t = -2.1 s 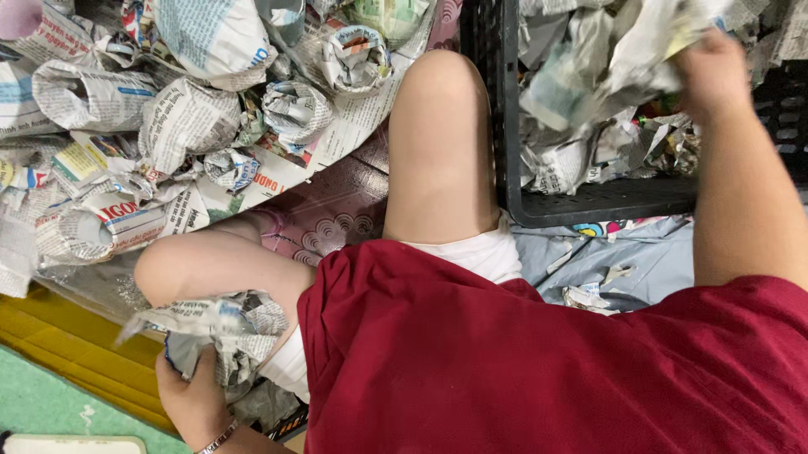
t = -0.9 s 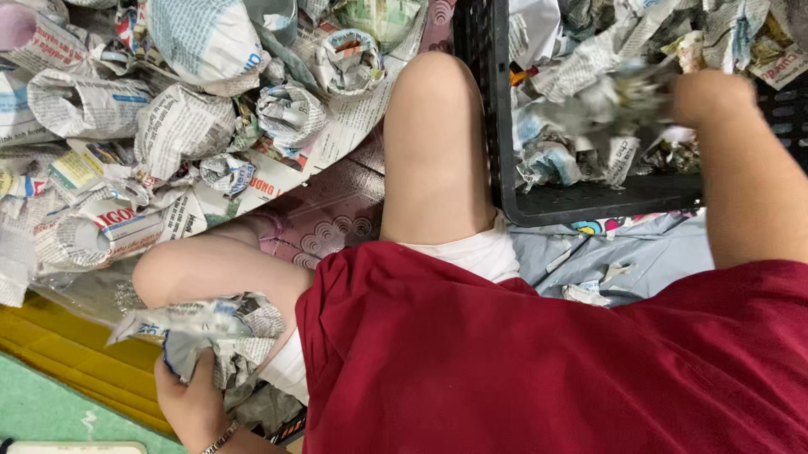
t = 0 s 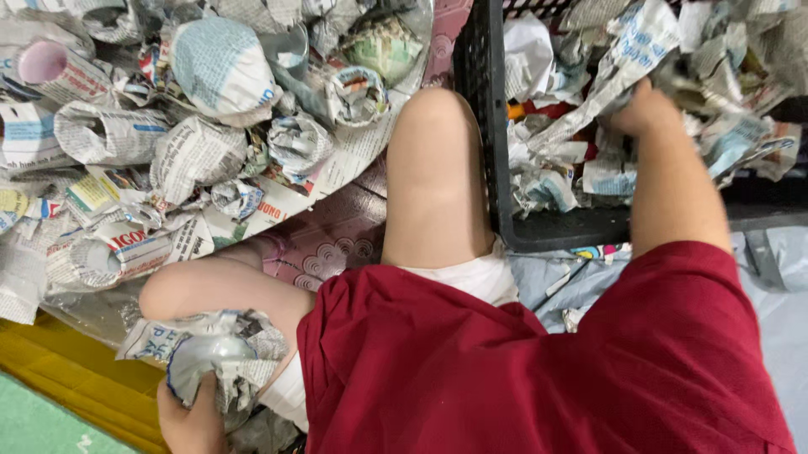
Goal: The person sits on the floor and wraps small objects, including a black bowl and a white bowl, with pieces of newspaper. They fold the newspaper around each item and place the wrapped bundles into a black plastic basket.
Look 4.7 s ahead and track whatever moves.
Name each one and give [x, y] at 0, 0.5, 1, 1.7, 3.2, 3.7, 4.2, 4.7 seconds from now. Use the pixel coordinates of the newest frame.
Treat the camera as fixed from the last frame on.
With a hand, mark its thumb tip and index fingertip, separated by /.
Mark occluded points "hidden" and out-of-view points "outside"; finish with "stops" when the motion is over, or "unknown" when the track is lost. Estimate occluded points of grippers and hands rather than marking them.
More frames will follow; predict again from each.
bunch of crumpled newspaper scraps: [625, 113] [606, 109] [594, 117] [611, 139] [611, 139] [611, 139] [592, 150] [600, 142]
right hand: [610, 117]/[646, 79] [613, 81]/[644, 44] [592, 108]/[602, 83] [664, 42]/[703, 19] [769, 64]/[767, 51] [600, 137]/[628, 84] [559, 158]/[557, 144] [581, 129]/[571, 106]

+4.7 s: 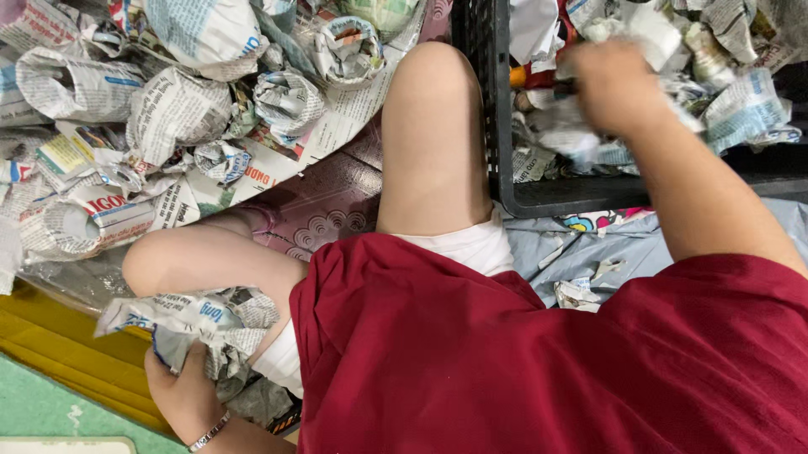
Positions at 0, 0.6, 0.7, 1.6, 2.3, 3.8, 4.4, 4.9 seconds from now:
bunch of crumpled newspaper scraps: [612, 107] [650, 96] [650, 96] [664, 84] [617, 54] [624, 103] stops
torn gray newspaper piece: hidden hidden hidden hidden hidden outside outside [569, 91]
right hand: [592, 93]/[583, 67] [515, 152]/[515, 131] [503, 150]/[501, 138] [688, 94]/[754, 14] [636, 51]/[636, 30] [654, 85]/outside [483, 19]/outside [609, 89]/[631, 78]

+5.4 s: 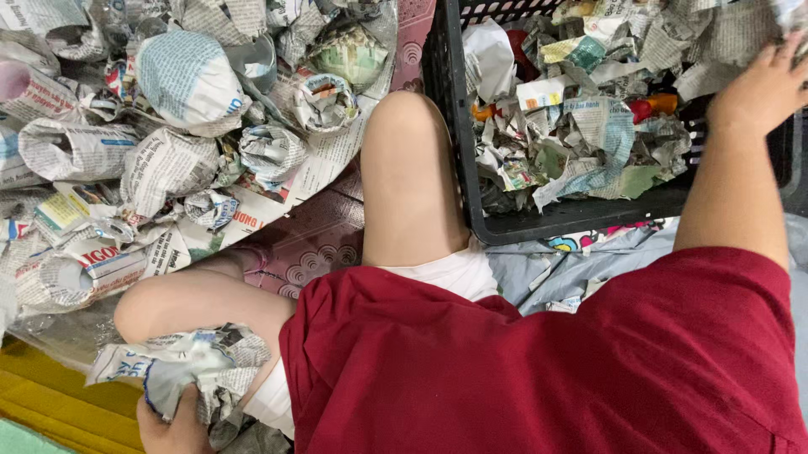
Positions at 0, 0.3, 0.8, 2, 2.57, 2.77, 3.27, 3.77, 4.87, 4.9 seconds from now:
blue-rimmed white bowl in newspaper: [194, 371] [194, 370] [190, 369] [195, 369] [196, 378] [191, 390] [195, 371] stops
bunch of crumpled newspaper scraps: [574, 139] [585, 123] [566, 123] [537, 130] [547, 141] [533, 149] [556, 147] [580, 136] [557, 147] [557, 147]

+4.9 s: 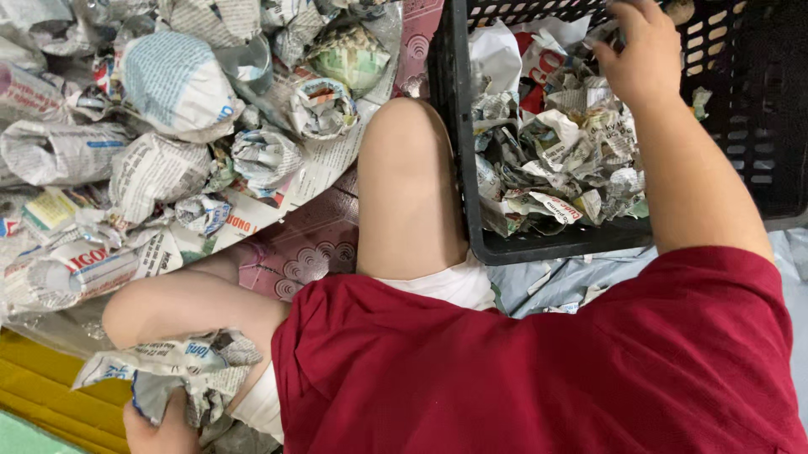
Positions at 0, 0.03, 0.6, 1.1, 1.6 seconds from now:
blue-rimmed white bowl in newspaper: [184, 376] [184, 373] [192, 372] [197, 373] [201, 376]
newspaper piece with red headline: [566, 61] [564, 60] [648, 6] [633, 56] [676, 21]
right hand: [596, 47]/[613, 15] [588, 54]/[611, 13] [681, 23]/[675, 47] [611, 121]/[620, 120] [725, 58]/[678, 49]

